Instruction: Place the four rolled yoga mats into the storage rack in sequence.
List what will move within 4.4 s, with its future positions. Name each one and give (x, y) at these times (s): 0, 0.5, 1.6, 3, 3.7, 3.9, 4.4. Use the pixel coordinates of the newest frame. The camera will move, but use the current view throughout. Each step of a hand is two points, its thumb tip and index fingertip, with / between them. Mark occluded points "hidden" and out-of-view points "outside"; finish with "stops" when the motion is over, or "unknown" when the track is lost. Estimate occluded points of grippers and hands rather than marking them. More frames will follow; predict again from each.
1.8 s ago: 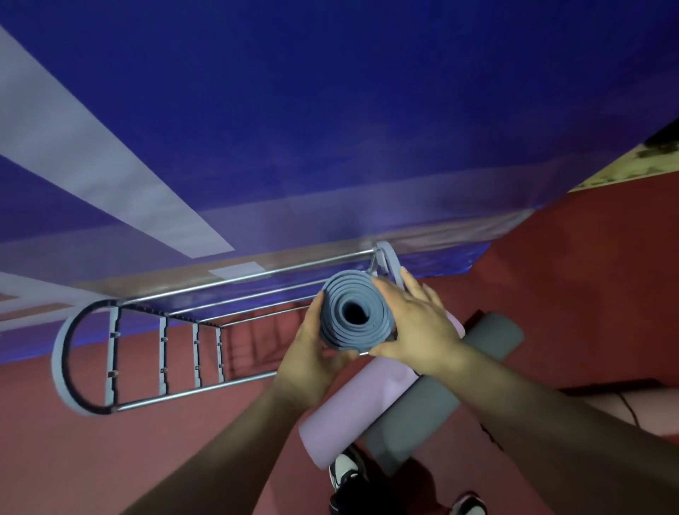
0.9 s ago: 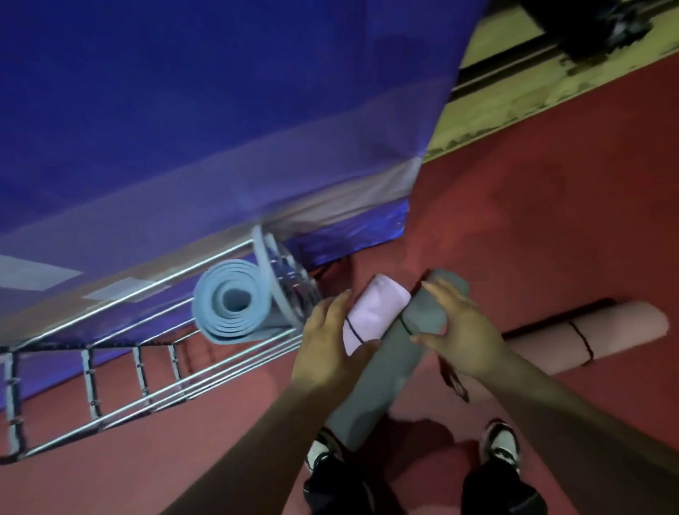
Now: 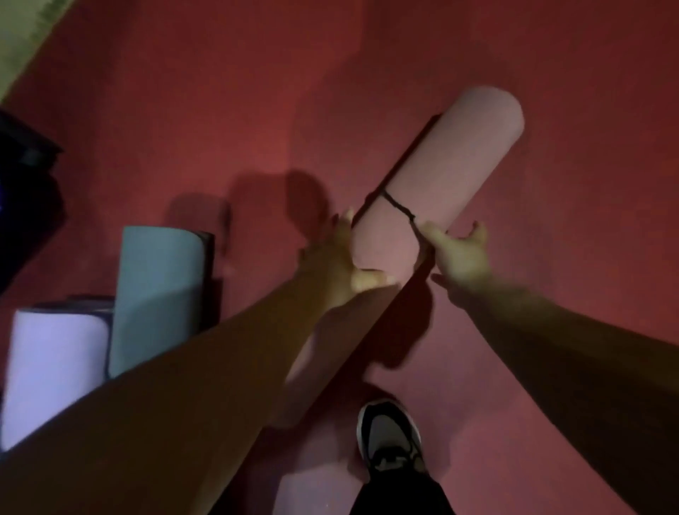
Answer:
pink rolled yoga mat: (384, 242) (343, 249) hidden hidden hidden hidden hidden
left hand: (393, 279)/(345, 210) (295, 197)/(198, 136) unknown
right hand: (414, 216)/(472, 222) (340, 300)/(379, 192) unknown

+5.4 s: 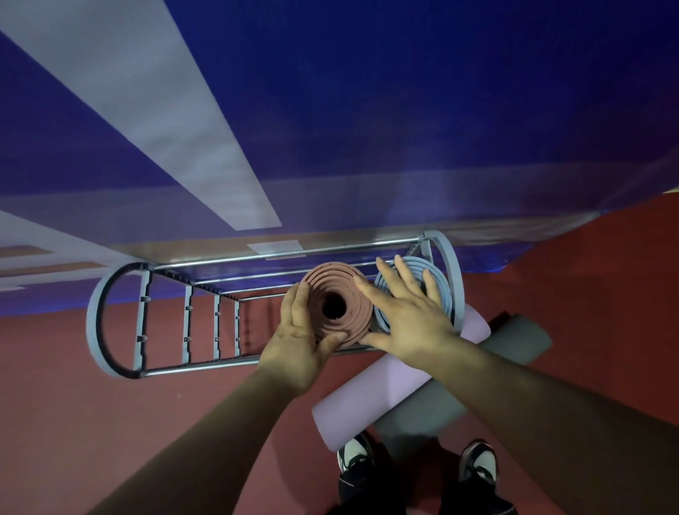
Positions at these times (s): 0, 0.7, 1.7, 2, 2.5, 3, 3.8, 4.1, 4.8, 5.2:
pink rolled yoga mat: (335, 305) (333, 301) (280, 309) stops
dark grey rolled yoga mat: (456, 389) (456, 389) (456, 389) (456, 389) (464, 375) (517, 377) (678, 413) outside hidden (136, 240)
left hand: (342, 332)/(301, 279) (356, 331)/(310, 280) (514, 410)/(479, 362) (514, 409)/(485, 363) (491, 389)/(478, 357) (564, 349)/(530, 312) unknown
right hand: (360, 334)/(358, 270) (390, 345)/(395, 270) (526, 416)/(540, 370) (526, 404)/(541, 368) (509, 349)/(537, 366) (544, 368)/(568, 345) unknown

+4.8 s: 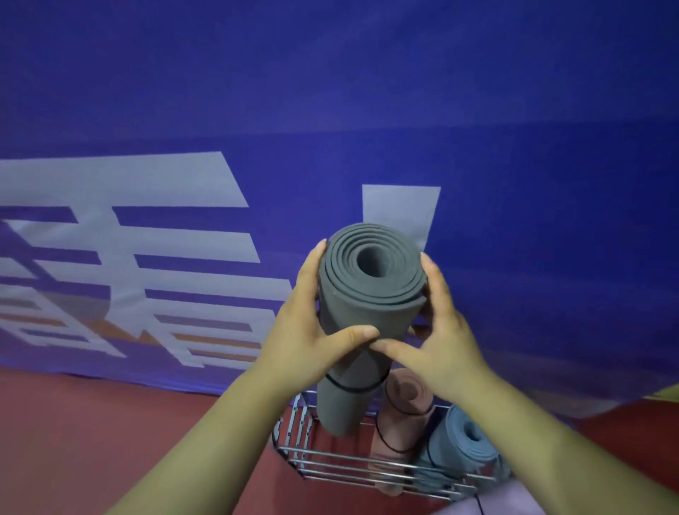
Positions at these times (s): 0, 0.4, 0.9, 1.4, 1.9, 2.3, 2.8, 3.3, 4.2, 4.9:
pink rolled yoga mat: (403, 416) (403, 416) (403, 416) (403, 416) (403, 416) (396, 389) (396, 403) (402, 405) (410, 444) (395, 442)
dark grey rolled yoga mat: (363, 319) (344, 346) (344, 369) (344, 365) (347, 397) (358, 397) (356, 397) (358, 394) (364, 422) (273, 423)
left hand: (377, 328)/(325, 239) (346, 375)/(324, 312) (342, 392)/(331, 344) (344, 391)/(327, 344) (344, 427)/(333, 384) (354, 430)/(347, 371) (358, 426)/(358, 368) (366, 417)/(356, 369) (373, 451)/(361, 391) (397, 460)/(386, 409)
right hand: (371, 349)/(419, 256) (342, 385)/(377, 316) (346, 401)/(369, 344) (347, 397)/(369, 340) (357, 419)/(366, 373) (382, 405)/(388, 369) (383, 420)/(400, 366) (393, 418)/(403, 370) (394, 462)/(406, 396) (415, 463)/(430, 406)

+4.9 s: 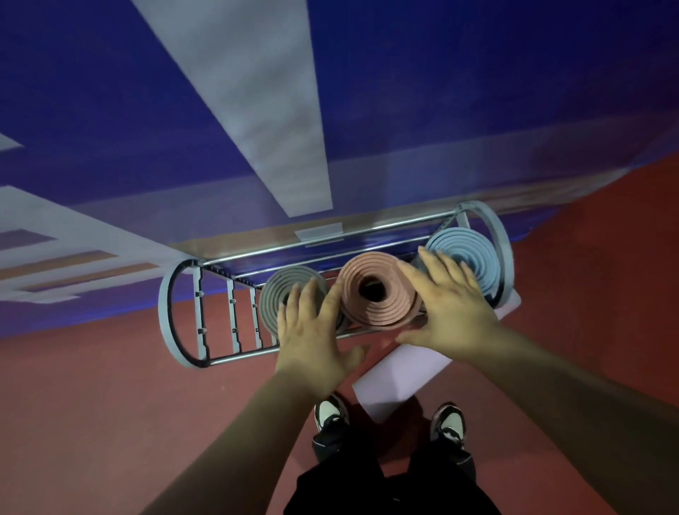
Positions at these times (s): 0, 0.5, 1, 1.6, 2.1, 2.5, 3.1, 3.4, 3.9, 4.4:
lilac rolled yoga mat: (424, 359) (424, 359) (461, 332) (519, 367) outside outside hidden hidden hidden hidden
left hand: (367, 344)/(338, 280) (524, 392)/(486, 326) (473, 358)/(454, 324) (525, 364)/(496, 323) outside unknown
right hand: (394, 337)/(400, 254) (541, 368)/(569, 314) (487, 336)/(518, 330) (536, 358)/(553, 342) outside unknown

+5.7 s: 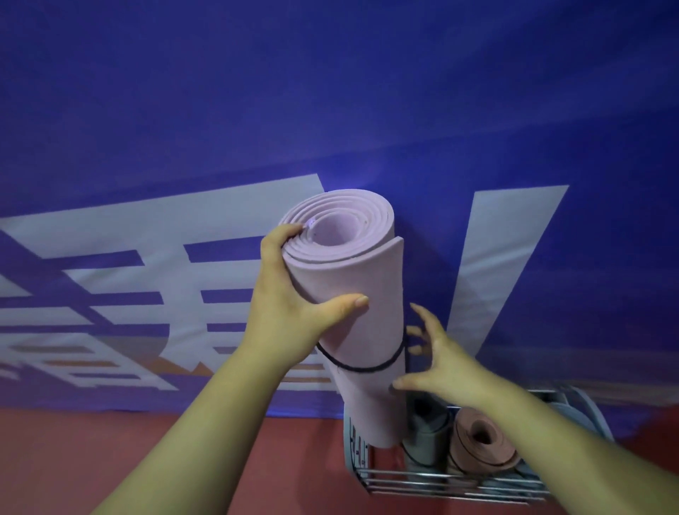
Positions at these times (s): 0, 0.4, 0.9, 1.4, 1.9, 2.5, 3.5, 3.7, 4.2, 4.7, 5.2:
dark grey rolled yoga mat: (426, 430) (426, 430) (426, 430) (426, 430) (426, 430) (426, 430) (441, 423) (439, 423) (441, 395) stops
lilac rolled yoga mat: (359, 316) (358, 306) (366, 304) (355, 293) (360, 289) (349, 295) (336, 308) (365, 327) (397, 371) (402, 364) (398, 407)
left hand: (365, 304)/(305, 226) (375, 311)/(310, 241) (380, 304)/(318, 254) (372, 306)/(305, 242) (379, 309)/(309, 244) (390, 377)/(336, 333) (392, 391)/(342, 354) (407, 415)/(352, 372) (405, 425)/(360, 363) (403, 406)/(358, 339) (406, 449)/(378, 373)
right hand: (391, 391)/(412, 299) (369, 360)/(396, 261) (386, 356)/(402, 260) (371, 356)/(387, 264) (403, 412)/(425, 353) (386, 389)/(397, 324) (443, 446)/(448, 400) (437, 452)/(441, 398) (417, 412)/(424, 347) (426, 410)/(433, 338) (424, 439)/(423, 375)

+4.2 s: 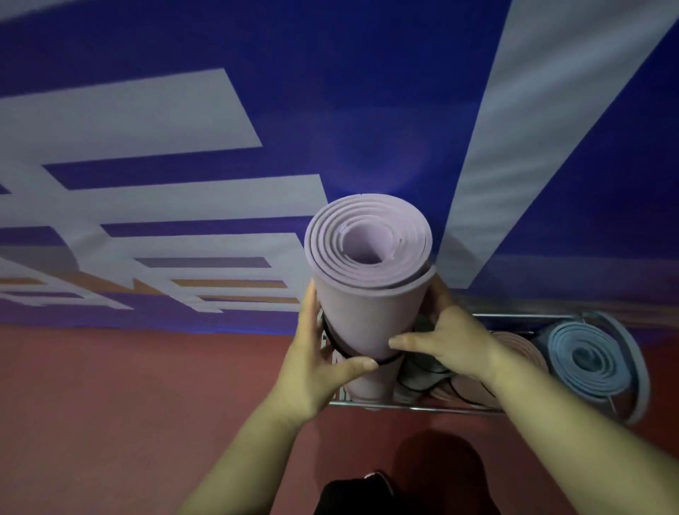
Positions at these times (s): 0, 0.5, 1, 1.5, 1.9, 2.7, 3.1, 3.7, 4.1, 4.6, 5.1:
lilac rolled yoga mat: (368, 292) (374, 283) (369, 337) (373, 349) (378, 348) (375, 363) (368, 364) (364, 333) (366, 368) (368, 357) (362, 358)
left hand: (373, 365)/(314, 282) (370, 343)/(306, 247) (373, 391)/(342, 295) (380, 387)/(354, 317) (400, 392)/(379, 308) (384, 401)/(378, 331) (387, 404)/(368, 331) (382, 378)/(367, 336) (387, 420)/(368, 377) (390, 397)/(371, 365) (375, 397)/(366, 370)
right hand: (392, 347)/(411, 259) (404, 345)/(423, 246) (401, 375)/(407, 297) (425, 385)/(432, 308) (425, 388)/(421, 307) (424, 385)/(420, 316) (420, 409)/(418, 330) (416, 394)/(416, 322) (417, 391)/(419, 318) (423, 400)/(429, 330) (414, 398)/(423, 329)

